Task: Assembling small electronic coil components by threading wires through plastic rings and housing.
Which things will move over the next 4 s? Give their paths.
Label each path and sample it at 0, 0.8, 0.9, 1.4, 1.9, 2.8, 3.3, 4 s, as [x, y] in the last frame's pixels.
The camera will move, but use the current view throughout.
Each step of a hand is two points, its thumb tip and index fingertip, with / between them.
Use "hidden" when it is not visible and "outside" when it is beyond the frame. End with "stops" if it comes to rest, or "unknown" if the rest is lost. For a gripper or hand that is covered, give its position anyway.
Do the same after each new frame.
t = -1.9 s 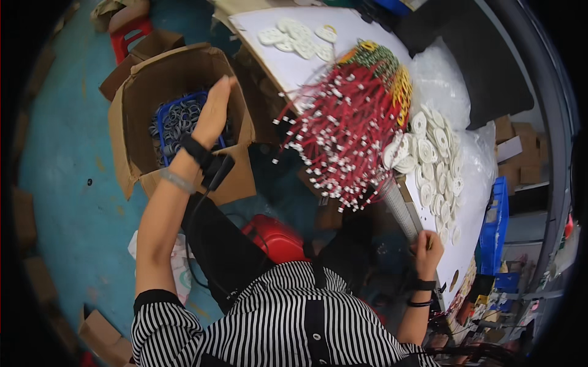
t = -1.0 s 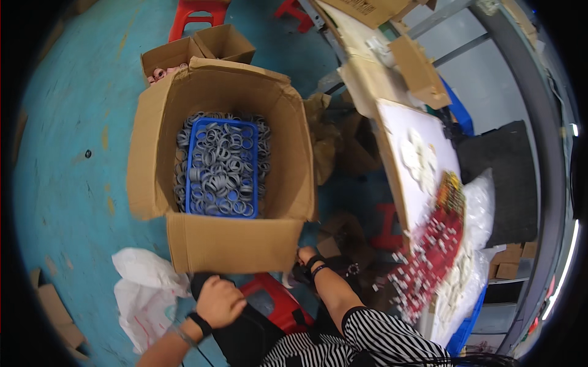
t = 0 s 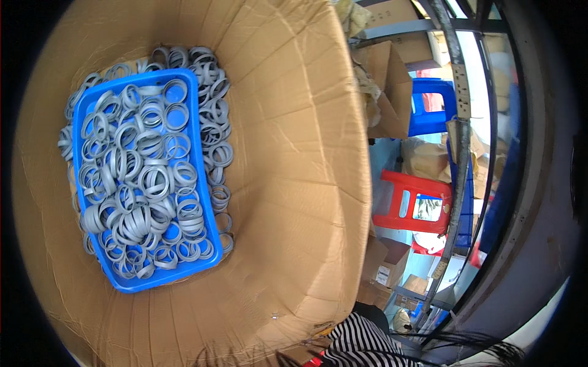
white plastic housing plate: hidden hidden [307, 316] outside hidden hidden hidden hidden
right hand: [289, 274]/[292, 273] [309, 321]/[315, 314] [312, 322]/[318, 315] outside unknown

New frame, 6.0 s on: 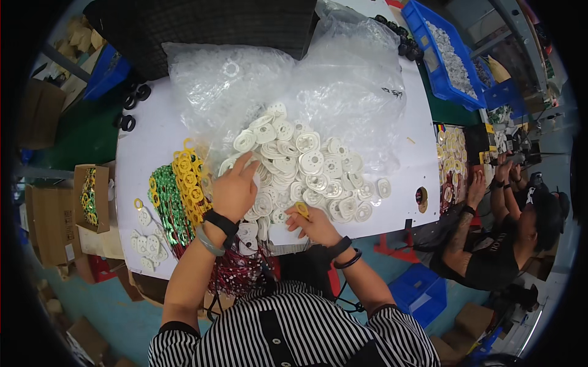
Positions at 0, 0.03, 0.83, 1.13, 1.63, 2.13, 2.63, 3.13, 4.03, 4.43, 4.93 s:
yellow ring circuit board with red wire: [302, 210] [304, 208] [317, 200] [304, 205] hidden hidden hidden hidden hidden hidden hidden
white plastic housing plate: [230, 165] [230, 165] [205, 207] [145, 235] [156, 211] hidden hidden hidden hidden hidden hidden
left hand: [253, 184]/[258, 166] [250, 182]/[255, 164] [202, 179]/[209, 181] [141, 247]/[141, 242] [161, 221]/[152, 214] [173, 300]/[177, 294] [194, 305]/[194, 298] [217, 311]/[219, 305] [313, 251]/[313, 247] [336, 221]/[337, 218] [360, 203]/[360, 200]
right hand: [292, 217]/[287, 215] [294, 214]/[289, 213] [307, 202]/[302, 200] [293, 214]/[294, 219] [243, 220]/[245, 217] [195, 259]/[197, 251] [175, 264]/[175, 253] [297, 232]/[305, 221] [354, 265]/[350, 257] [355, 242]/[353, 234] [364, 227]/[366, 217]

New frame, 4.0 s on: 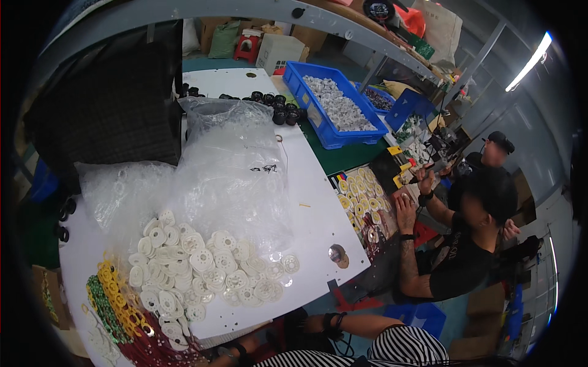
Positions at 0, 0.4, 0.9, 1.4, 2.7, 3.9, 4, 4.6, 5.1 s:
yellow ring circuit board with red wire: hidden hidden hidden hidden [299, 311] hidden hidden hidden [409, 326]
black smartphone: hidden hidden hidden hidden hidden hidden hidden [329, 336] [375, 333]
left hand: [258, 337]/[258, 334] [274, 303]/[274, 300] [290, 278]/[290, 275] [264, 308]/[263, 304] [288, 313]/[287, 309] [294, 303]/[285, 298] [293, 302]/[286, 299] [295, 309]/[289, 309] [308, 330]/[300, 327]
right hand: [305, 338]/[300, 331] [301, 316]/[297, 309] [299, 300]/[298, 290] [287, 318]/[292, 310] [293, 320]/[300, 313] [306, 307]/[308, 299] [310, 310]/[312, 301] [343, 343]/[341, 338] [396, 331]/[398, 330]

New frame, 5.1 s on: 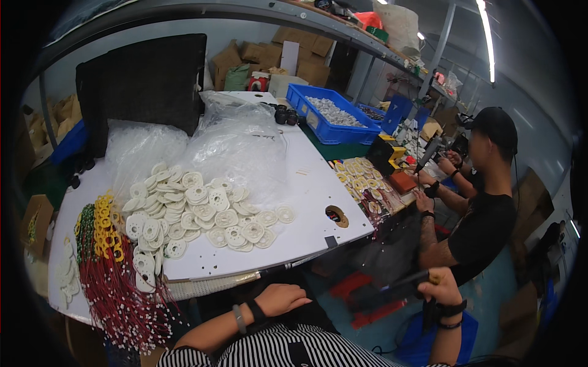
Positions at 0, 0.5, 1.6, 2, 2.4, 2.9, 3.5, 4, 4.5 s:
yellow ring circuit board with red wire: [434, 278] [357, 139] [419, 193] [319, 265] [299, 248] [285, 246] [278, 246] [279, 249] [279, 255]
black smartphone: [390, 291] [319, 140] [289, 140] stops
left hand: [309, 302]/[300, 301] [243, 281]/[243, 282] [239, 259]/[239, 248] [275, 240]/[278, 227] [270, 235]/[274, 225] [276, 248]/[278, 234] [268, 248]/[271, 237] [272, 250]/[276, 241] [274, 255]/[276, 245]
right hand: [419, 287]/[421, 289] [345, 139]/[349, 146] [439, 177]/[396, 200] [320, 264]/[316, 266] [301, 246]/[296, 248] [293, 248]/[288, 236] [287, 250]/[282, 234] [286, 256]/[281, 241] [288, 256]/[282, 252]

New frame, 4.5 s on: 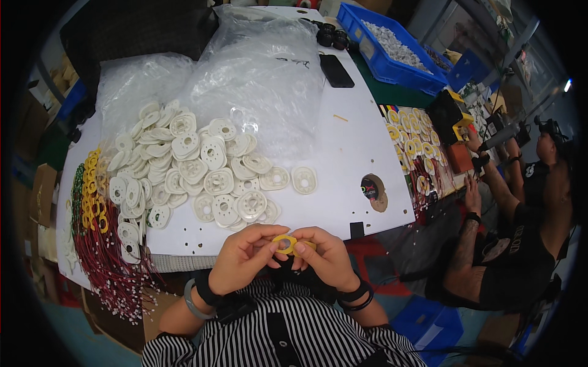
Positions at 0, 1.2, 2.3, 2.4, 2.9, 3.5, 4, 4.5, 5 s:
yellow ring circuit board with red wire: [284, 244] [277, 256] [276, 254] [276, 254] [287, 252] [274, 251] [280, 253] [276, 252] [281, 249]
white plastic housing plate: [252, 205] [252, 205] [252, 205] [252, 205] [252, 205] [236, 218] [244, 222] [274, 247] [282, 245]
clear plastic lens ring: [284, 244] [277, 256] [276, 254] [276, 254] [287, 252] [274, 251] [280, 253] [276, 252] [281, 249]
left hand: [275, 247]/[283, 230] [268, 256]/[278, 243] [265, 254]/[273, 241] [265, 254]/[273, 241] [252, 220]/[253, 188] [243, 205]/[238, 187] [239, 234]/[237, 206] [265, 246]/[275, 235] [279, 254]/[282, 240]
right hand: [296, 247]/[290, 237] [290, 258]/[283, 243] [286, 257]/[280, 244] [286, 257]/[280, 244] [297, 255]/[294, 245] [289, 252]/[284, 241] [290, 255]/[286, 243] [287, 256]/[282, 242] [287, 256]/[293, 244]

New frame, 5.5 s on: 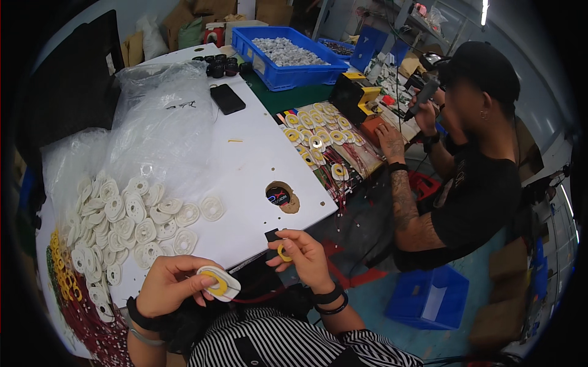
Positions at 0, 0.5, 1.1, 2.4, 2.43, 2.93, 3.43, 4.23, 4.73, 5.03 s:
yellow ring circuit board with red wire: [214, 283] [292, 222] [312, 149] hidden hidden hidden hidden hidden hidden hidden
yellow ring circuit board with red wire: [286, 251] hidden hidden [262, 279] [262, 279] [251, 270] [228, 275] [235, 272] stops
white plastic housing plate: [219, 284] [294, 224] [312, 150] hidden hidden hidden hidden hidden hidden hidden
clear plastic lens ring: [214, 283] [292, 222] hidden hidden hidden hidden hidden hidden hidden hidden
clear plastic lens ring: hidden hidden hidden hidden hidden [180, 194] [223, 274] [235, 270] [236, 272] [235, 275]
left hand: [209, 276]/[216, 266] [295, 215]/[295, 206] [317, 152]/[312, 147] [195, 210]/[191, 208] [195, 211]/[191, 208] [182, 202]/[179, 200] [219, 266]/[222, 271] [222, 270]/[230, 259] [226, 276]/[232, 265] [221, 271]/[232, 264]
right hand: [286, 244]/[277, 235] [323, 280]/[306, 282] [335, 247]/[329, 248] [266, 284]/[253, 273] [265, 285]/[252, 273] [254, 277]/[247, 268] [237, 276]/[228, 272] [247, 269]/[242, 264] [244, 271]/[243, 265] [244, 273]/[244, 268]

